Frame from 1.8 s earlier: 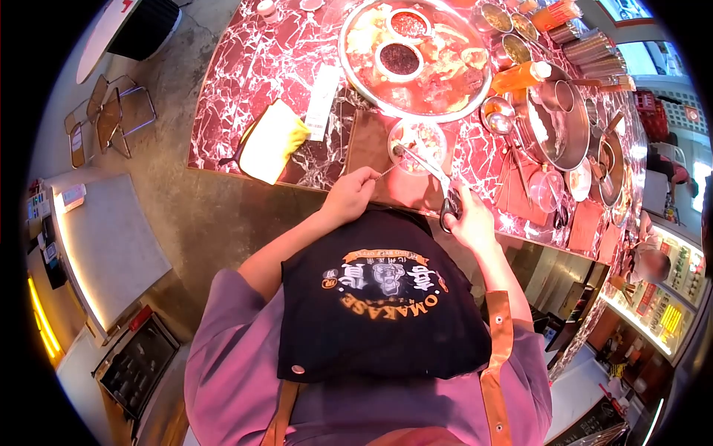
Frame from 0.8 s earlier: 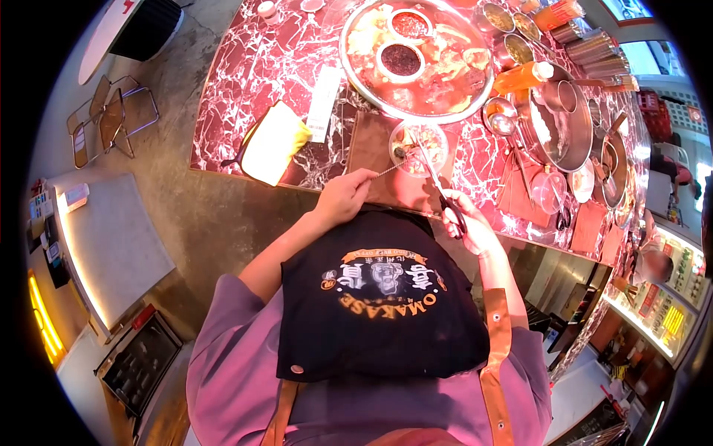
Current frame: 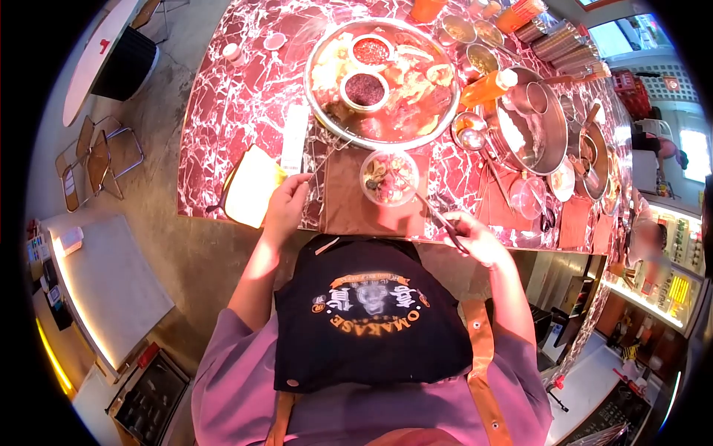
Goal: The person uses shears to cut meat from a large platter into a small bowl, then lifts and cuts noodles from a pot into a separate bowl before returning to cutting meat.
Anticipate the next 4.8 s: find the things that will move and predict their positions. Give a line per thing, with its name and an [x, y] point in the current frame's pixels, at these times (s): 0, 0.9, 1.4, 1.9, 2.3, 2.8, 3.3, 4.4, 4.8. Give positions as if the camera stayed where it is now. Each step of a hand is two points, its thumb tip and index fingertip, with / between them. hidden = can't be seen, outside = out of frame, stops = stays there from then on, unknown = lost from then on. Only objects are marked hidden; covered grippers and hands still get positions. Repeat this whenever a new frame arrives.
metal shears with black handles: [436, 215] [462, 97] [445, 96] [450, 91] [455, 92] [453, 93] [452, 97] [438, 193] [423, 214]
thin two-pronged metal fork: [323, 163] [426, 73] [419, 71] [412, 69] [407, 67] [408, 74] [413, 73] [375, 163] [358, 184]
left hand: [305, 186]/[310, 180] [410, 81]/[411, 79] [414, 82]/[410, 84] [407, 69]/[405, 72] [392, 67]/[394, 65] [401, 80]/[403, 78] [404, 80]/[405, 78] [354, 168]/[364, 161] [339, 197]/[345, 189]
right hand: [444, 241]/[442, 220] [478, 119]/[479, 109] [459, 113]/[466, 101] [469, 123]/[466, 103] [474, 125]/[470, 100] [466, 125]/[467, 102] [460, 123]/[463, 105] [457, 227]/[455, 193] [441, 249]/[443, 217]

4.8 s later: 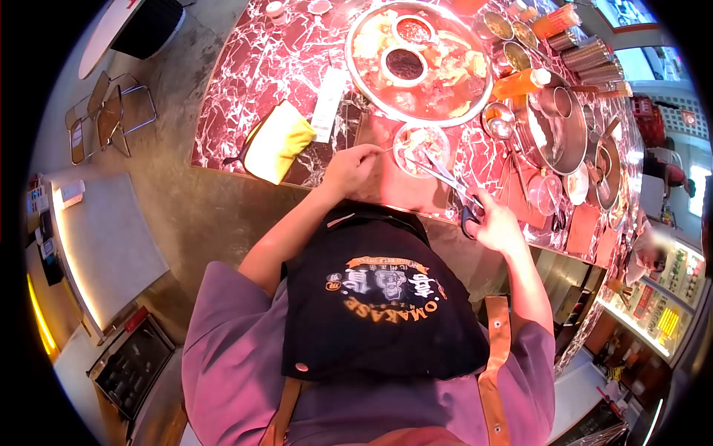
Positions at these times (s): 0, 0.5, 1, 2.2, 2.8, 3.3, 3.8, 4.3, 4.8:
metal shears with black handles: [455, 186] [454, 189] [435, 190] [440, 136] [462, 177] [489, 149] [496, 80] [493, 85] [488, 79]
thin two-pronged metal fork: [393, 148] [390, 152] [391, 161] [365, 153] [373, 151] [377, 120] [424, 104] [404, 109] [392, 109]
left hand: [373, 158]/[378, 152] [370, 163]/[375, 157] [360, 176]/[369, 167] [336, 176]/[341, 167] [343, 172]/[348, 165] [352, 140]/[355, 134] [396, 116]/[399, 111] [379, 124]/[382, 119] [368, 123]/[371, 118]
right hand: [469, 223]/[473, 192] [470, 226]/[471, 200] [439, 211]/[436, 194] [475, 150]/[472, 145] [491, 207]/[482, 182] [504, 178]/[501, 156] [500, 94]/[505, 84] [486, 85]/[490, 93] [494, 96]/[499, 90]

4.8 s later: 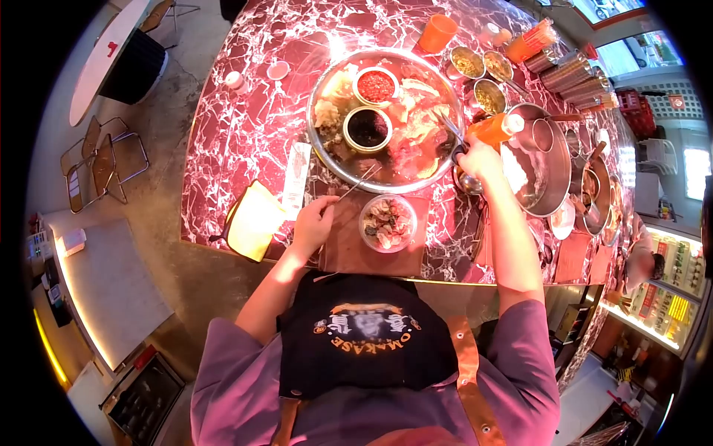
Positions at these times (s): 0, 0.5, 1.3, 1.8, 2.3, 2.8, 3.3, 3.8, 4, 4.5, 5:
metal shears with black handles: [456, 134] [462, 143] [422, 163] [443, 177] [462, 158] [429, 185] [445, 185] [448, 174] [454, 165] [466, 183] [432, 177]
thin two-pronged metal fork: [354, 187] [356, 188] [357, 187] [344, 194] [339, 198] [334, 203] [335, 204] [362, 179] [366, 178] [383, 169] [375, 168]
right hand: [462, 153]/[469, 143] [458, 146]/[463, 154] [431, 190]/[437, 171] [452, 209]/[459, 189] [482, 172]/[481, 167] [453, 211]/[448, 188] [464, 209]/[463, 189] [461, 197]/[463, 179] [464, 184]/[463, 172] [473, 188]/[466, 179] [446, 190]/[445, 181]

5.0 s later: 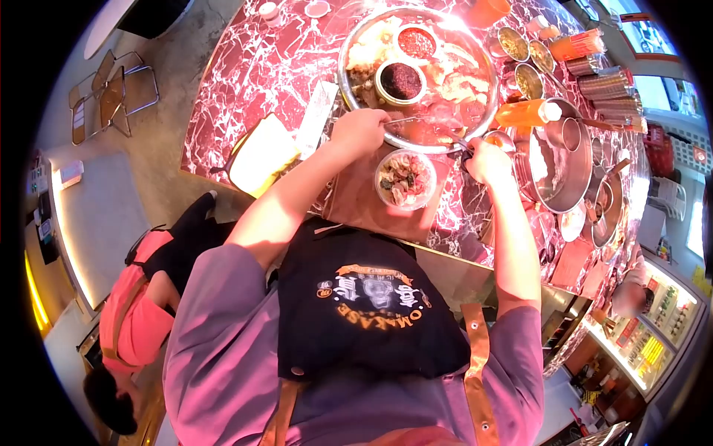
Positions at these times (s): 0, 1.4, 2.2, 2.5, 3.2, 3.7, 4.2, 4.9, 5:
metal shears with black handles: [460, 143] [455, 153] [470, 134] [444, 135] [443, 142] [454, 142] [435, 127] [425, 131] [425, 131]
thin two-pronged metal fork: [404, 119] [406, 129] [413, 144] [407, 147] [358, 126] [377, 137] [382, 137] [356, 138] [358, 137]
left hand: [383, 123]/[386, 121] [381, 131]/[387, 130] [394, 145]/[396, 146] [391, 148]/[392, 151] [334, 135]/[339, 131] [352, 141]/[358, 137] [364, 148]/[370, 145] [339, 153]/[344, 148] [342, 153]/[347, 148]
right hand: [472, 159]/[472, 150] [473, 188]/[472, 166] [493, 168]/[493, 149] [460, 159]/[461, 144] [452, 169]/[458, 153] [470, 178]/[474, 158] [462, 158]/[459, 125] [452, 162]/[445, 139] [451, 163]/[445, 140]

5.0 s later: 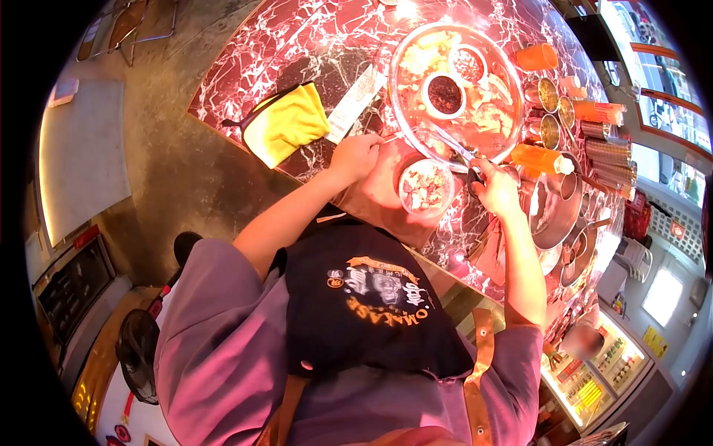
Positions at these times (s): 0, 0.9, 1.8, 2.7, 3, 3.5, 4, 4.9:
metal shears with black handles: [460, 151] [463, 152] [465, 151] [462, 154] [442, 128] [477, 221] [465, 232] [459, 237]
thin two-pronged metal fork: [397, 136] [408, 135] [409, 139] [374, 124] [370, 123] [392, 157] [402, 196] [399, 198]
left hand: [378, 146]/[381, 143] [389, 135]/[390, 139] [388, 149]/[394, 142] [353, 136]/[362, 131] [348, 144]/[355, 137] [372, 167]/[382, 162] [375, 202]/[383, 197] [374, 205]/[381, 198]
right hand: [476, 186]/[476, 165] [476, 190]/[483, 162] [479, 179]/[477, 157] [474, 187]/[479, 162] [464, 153]/[458, 136] [493, 259]/[498, 230] [473, 272]/[481, 244] [464, 277]/[474, 251]

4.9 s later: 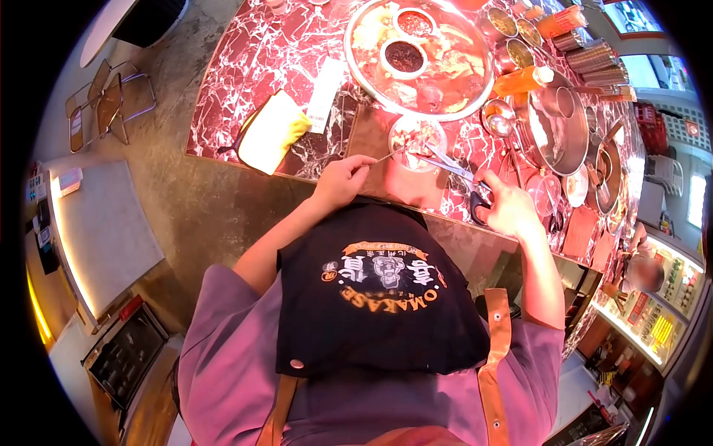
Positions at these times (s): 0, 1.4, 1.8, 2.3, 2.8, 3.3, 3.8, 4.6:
metal shears with black handles: [459, 172] [453, 169] [448, 181] [457, 171] [485, 100] [459, 63] [460, 60] [471, 62]
thin two-pronged metal fork: [389, 156] [363, 141] [360, 127] [359, 123] [357, 118] [359, 109] [400, 57] [409, 59]
left hand: [366, 170]/[372, 163] [336, 162]/[344, 159] [339, 150]/[346, 147] [341, 148]/[346, 142] [339, 142]/[341, 140] [344, 129]/[345, 125] [380, 70]/[379, 69] [388, 68]/[387, 69]
right hand: [481, 211]/[481, 181] [473, 212]/[473, 181] [466, 224]/[466, 195] [476, 215]/[476, 187] [500, 138]/[501, 118] [480, 86]/[475, 74] [475, 88]/[478, 68] [484, 84]/[487, 71]

